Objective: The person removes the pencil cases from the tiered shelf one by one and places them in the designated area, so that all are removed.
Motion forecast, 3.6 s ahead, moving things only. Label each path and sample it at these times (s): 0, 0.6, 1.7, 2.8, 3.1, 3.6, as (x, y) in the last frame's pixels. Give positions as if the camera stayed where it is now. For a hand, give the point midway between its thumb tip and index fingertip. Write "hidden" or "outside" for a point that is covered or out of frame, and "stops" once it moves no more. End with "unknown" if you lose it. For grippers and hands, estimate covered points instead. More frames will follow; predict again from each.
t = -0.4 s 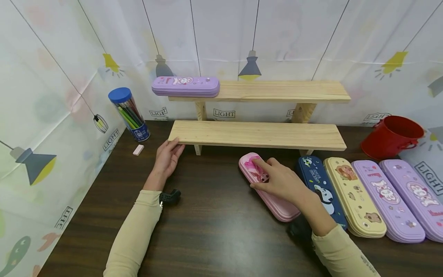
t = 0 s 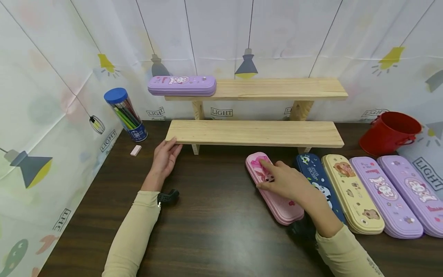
pink pencil case: (275, 189) (285, 189) (286, 190) (282, 196) (282, 196) hidden
right hand: (266, 172) (280, 170) (276, 161) (215, 110) (212, 94) (198, 91)

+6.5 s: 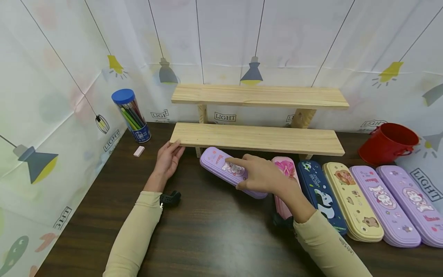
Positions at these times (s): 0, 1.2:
purple cartoon pencil case: (233, 172) (253, 190)
right hand: (238, 173) (256, 182)

